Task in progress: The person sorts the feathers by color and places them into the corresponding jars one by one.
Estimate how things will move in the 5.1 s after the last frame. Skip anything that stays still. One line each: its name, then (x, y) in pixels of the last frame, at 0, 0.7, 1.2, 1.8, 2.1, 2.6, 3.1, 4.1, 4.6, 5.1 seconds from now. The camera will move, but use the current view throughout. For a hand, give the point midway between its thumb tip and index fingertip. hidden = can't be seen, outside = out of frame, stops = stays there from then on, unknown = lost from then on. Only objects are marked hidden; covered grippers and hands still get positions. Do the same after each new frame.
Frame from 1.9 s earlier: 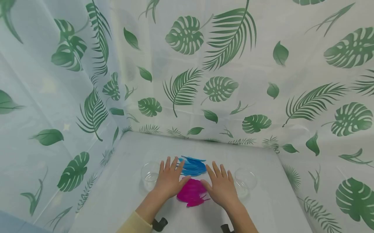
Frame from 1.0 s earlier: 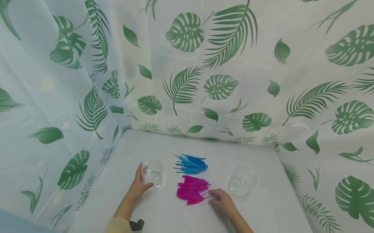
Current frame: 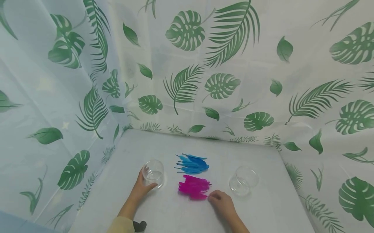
narrow magenta feather: (198, 197) (196, 175) (158, 166) (154, 177) stops
broad magenta feather: hidden hidden hidden hidden hidden hidden hidden (200, 184) (204, 175) (189, 152)
right hand: (215, 196) (212, 175) (175, 161) (163, 168) (189, 161) (216, 181) (216, 183) (217, 181) (222, 171) (209, 148)

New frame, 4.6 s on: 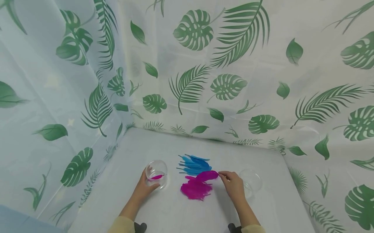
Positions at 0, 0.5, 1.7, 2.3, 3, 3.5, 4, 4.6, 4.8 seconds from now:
broad magenta feather: (206, 176) (193, 153) (155, 176) (158, 174) stops
right hand: (225, 173) (213, 150) (166, 169) (184, 160) (214, 182) (215, 186) (216, 187) (218, 184) (218, 184)

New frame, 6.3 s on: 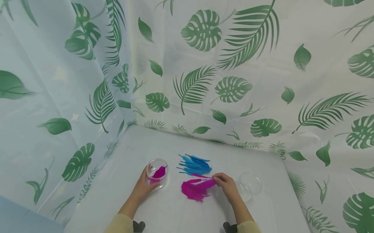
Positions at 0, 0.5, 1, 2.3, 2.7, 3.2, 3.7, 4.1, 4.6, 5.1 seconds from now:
slender curved magenta feather: (200, 176) (199, 182) (199, 176) (198, 165) (195, 160) (189, 156) (171, 150) (158, 166) (158, 172) hidden
long magenta feather: (207, 184) (205, 187) (208, 185) (205, 175) (214, 172) (202, 182) stops
right hand: (219, 177) (216, 180) (220, 174) (216, 164) (216, 158) (209, 155) (191, 149) (173, 161) (177, 159) (213, 180)

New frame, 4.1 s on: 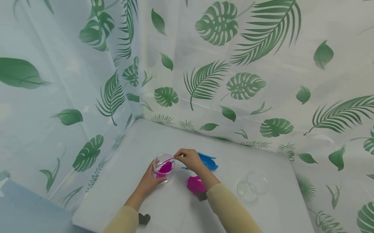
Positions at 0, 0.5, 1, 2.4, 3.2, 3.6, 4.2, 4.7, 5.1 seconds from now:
long magenta feather: (210, 180) (210, 180) (210, 180) (211, 181) (201, 150) (183, 143) (173, 150) (162, 163) (164, 169)
right hand: (181, 157) (184, 156) (219, 179) (225, 187) (217, 154) (200, 146) (191, 149) (175, 159) (172, 163)

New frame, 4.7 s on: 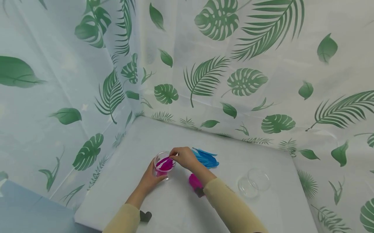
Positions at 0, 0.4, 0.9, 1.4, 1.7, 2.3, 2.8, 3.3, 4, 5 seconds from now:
broad magenta feather: hidden hidden hidden hidden (201, 182) (206, 178) (209, 166) (198, 145) (174, 156) (165, 166)
right hand: (176, 157) (173, 161) (202, 152) (218, 183) (217, 186) (222, 181) (224, 170) (214, 149) (190, 152) (172, 160)

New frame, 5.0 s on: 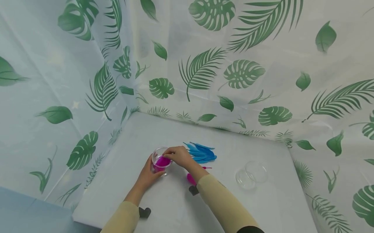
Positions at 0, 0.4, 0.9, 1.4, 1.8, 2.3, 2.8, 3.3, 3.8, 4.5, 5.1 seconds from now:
narrow magenta feather: hidden hidden hidden (198, 177) (199, 177) (205, 175) (205, 157) (194, 140) (173, 145) (164, 163) (165, 162)
wide magenta feather: hidden hidden hidden hidden (200, 181) (202, 172) (200, 165) (203, 190) stops
right hand: (170, 156) (169, 157) (199, 153) (216, 181) (216, 180) (221, 176) (221, 161) (211, 144) (191, 144) (174, 159) (173, 158)

